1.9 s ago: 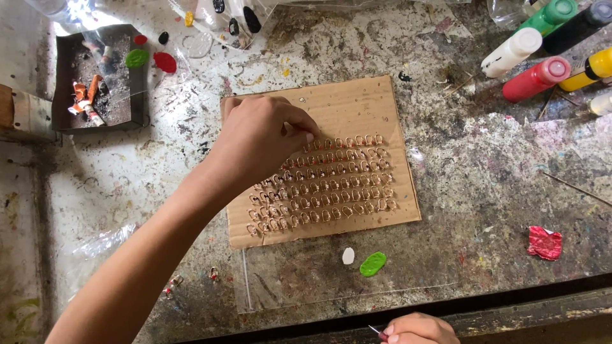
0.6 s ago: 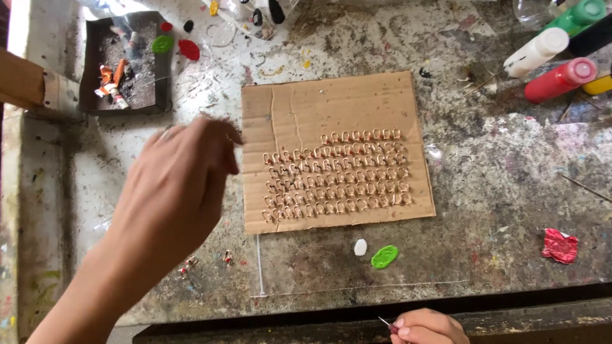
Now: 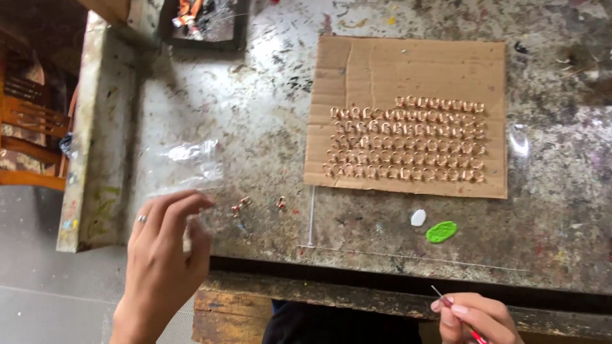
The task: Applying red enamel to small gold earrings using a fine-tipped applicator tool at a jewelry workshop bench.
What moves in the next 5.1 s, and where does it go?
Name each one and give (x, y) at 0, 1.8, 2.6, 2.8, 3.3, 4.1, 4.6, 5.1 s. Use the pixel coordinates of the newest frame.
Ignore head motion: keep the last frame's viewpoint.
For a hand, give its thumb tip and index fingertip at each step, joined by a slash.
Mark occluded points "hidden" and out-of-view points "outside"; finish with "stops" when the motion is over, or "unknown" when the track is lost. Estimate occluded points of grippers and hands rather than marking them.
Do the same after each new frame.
red fine-tipped applicator tool: (465, 325) hidden (397, 329) (399, 333) (401, 330) (343, 325) (370, 323) (406, 320)
small gold earring with red bead: (235, 210) (348, 302) (360, 302) (359, 305) (361, 310) (358, 314) (357, 316) (352, 312)
left hand: (200, 221)/(210, 202) (353, 293)/(346, 300) (355, 299)/(353, 296) (354, 303)/(351, 298) (352, 305)/(354, 308) (331, 301)/(331, 300) (356, 309)/(351, 308) (348, 310)/(346, 309)

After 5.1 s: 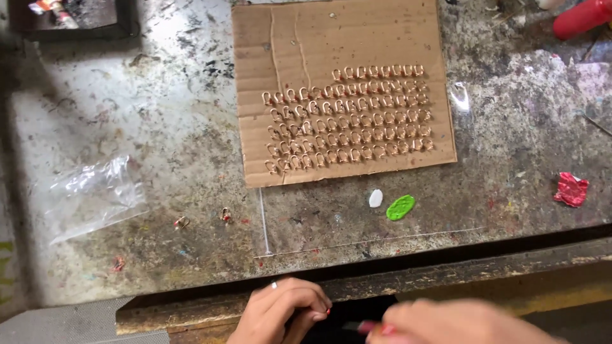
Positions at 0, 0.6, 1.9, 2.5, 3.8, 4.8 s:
red fine-tipped applicator tool: (381, 329) (465, 261) (450, 252) (454, 255) (479, 145) (595, 276)
small gold earring with red bead: (328, 311) (326, 305) (310, 297) (311, 298) (309, 300) (303, 303)
left hand: (322, 312)/(320, 310) (323, 293)/(322, 306) (306, 291)/(306, 301) (307, 293)/(306, 296) (308, 297)/(303, 300) (301, 299)/(298, 300)
right hand: (471, 223)/(423, 237) (443, 249)/(449, 246) (425, 238)/(436, 238) (430, 240)/(442, 243) (422, 149)/(430, 154) (589, 266)/(591, 258)

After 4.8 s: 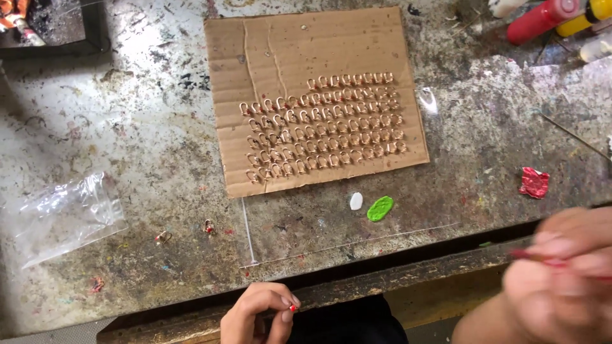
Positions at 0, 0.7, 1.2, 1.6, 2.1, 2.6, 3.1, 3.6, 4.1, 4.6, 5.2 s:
red fine-tipped applicator tool: (559, 262) (434, 238) (431, 237) (429, 238) (427, 237) (420, 282) (349, 296) (343, 295) stops
small gold earring with red bead: (293, 308) (286, 312) (299, 306) (299, 301) (299, 303) (299, 292) stops
left hand: (291, 304)/(288, 306) (282, 303)/(282, 306) (294, 302)/(297, 305) (293, 296)/(295, 297) (296, 298)/(297, 302) (294, 291)/(293, 293) (290, 287)/(290, 288) (287, 286)/(288, 288) (286, 288)/(290, 288) stops
right hand: (554, 253)/(555, 246) (410, 226)/(419, 226) (408, 226)/(415, 226) (406, 225)/(413, 226) (406, 226)/(414, 225) (398, 281)/(400, 277) (322, 298)/(330, 294) (317, 298)/(326, 294) (319, 298)/(327, 294) (317, 298)/(325, 294) (315, 294)/(326, 293)

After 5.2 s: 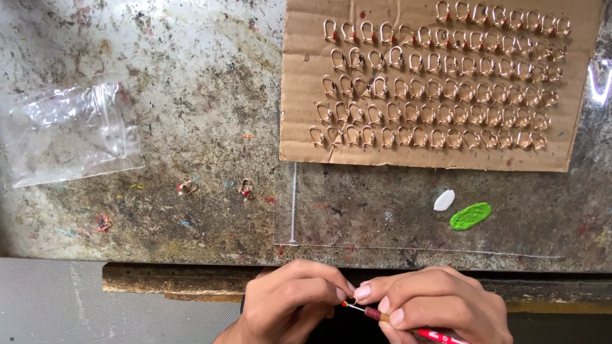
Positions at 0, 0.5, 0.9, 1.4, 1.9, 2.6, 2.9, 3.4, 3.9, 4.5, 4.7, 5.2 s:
red fine-tipped applicator tool: (411, 329) (411, 328) (411, 328) (413, 332) (413, 331) (414, 330) (415, 332) (566, 294) (561, 282) (427, 315) (425, 334) (417, 328)
left hand: (331, 296)/(340, 294) (333, 296)/(340, 294) (332, 297)/(339, 293) (335, 291)/(337, 293) (339, 295)/(336, 292) (341, 294)/(337, 291) (340, 297)/(338, 291) (344, 298)/(332, 297) (345, 293)/(340, 297) (345, 290)/(341, 289) (341, 293)/(338, 289) (339, 294)/(338, 288)
right hand: (373, 315)/(391, 320) (371, 310)/(392, 320) (373, 310)/(392, 320) (373, 317)/(392, 323) (376, 321)/(394, 319) (375, 320)/(396, 320) (375, 320)/(397, 323) (523, 258)/(523, 261) (520, 248)/(516, 246) outside/(444, 334) (386, 320)/(402, 321) (382, 319)/(394, 315)

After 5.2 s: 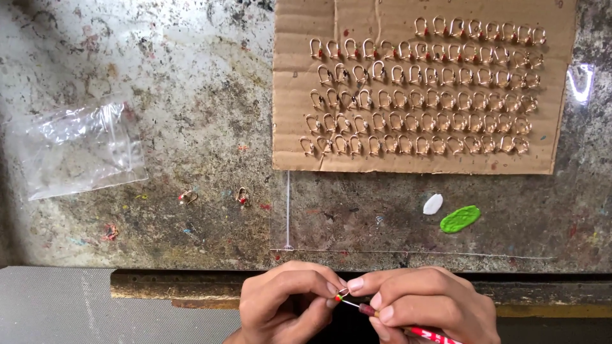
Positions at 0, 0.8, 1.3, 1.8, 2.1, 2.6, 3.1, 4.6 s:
red fine-tipped applicator tool: (405, 328) (405, 326) (406, 328) (405, 333) (498, 334) outside outside (390, 331)
small gold earring with red bead: (340, 295) (341, 295) (341, 295) (341, 297) (309, 302) (323, 305) (342, 309) (341, 303)
left hand: (333, 297)/(332, 291) (334, 294)/(333, 289) (333, 296)/(333, 290) (335, 297)/(333, 292) (303, 303)/(312, 291) (349, 264)/(358, 256) (340, 306)/(335, 309) (332, 294)/(333, 295)
right hand: (373, 319)/(383, 316) (372, 321)/(384, 315) (371, 320)/(385, 316) (366, 321)/(388, 326) (482, 329)/(497, 328) outside outside (368, 317)/(373, 322)

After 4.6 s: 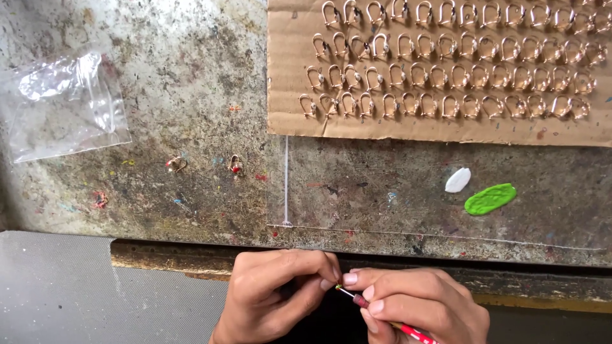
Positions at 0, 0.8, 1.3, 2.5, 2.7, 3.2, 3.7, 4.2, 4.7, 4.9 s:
red fine-tipped applicator tool: (392, 321) (388, 319) (388, 319) (383, 317) (383, 317) (383, 317) (384, 315) (383, 313) (379, 310) (379, 309)
right hand: (367, 304)/(373, 309) (363, 308)/(370, 310) (362, 309)/(372, 311) (359, 306)/(371, 310) (356, 306)/(371, 310) (356, 305)/(370, 310) (357, 305)/(371, 309) (356, 299)/(372, 307) stops

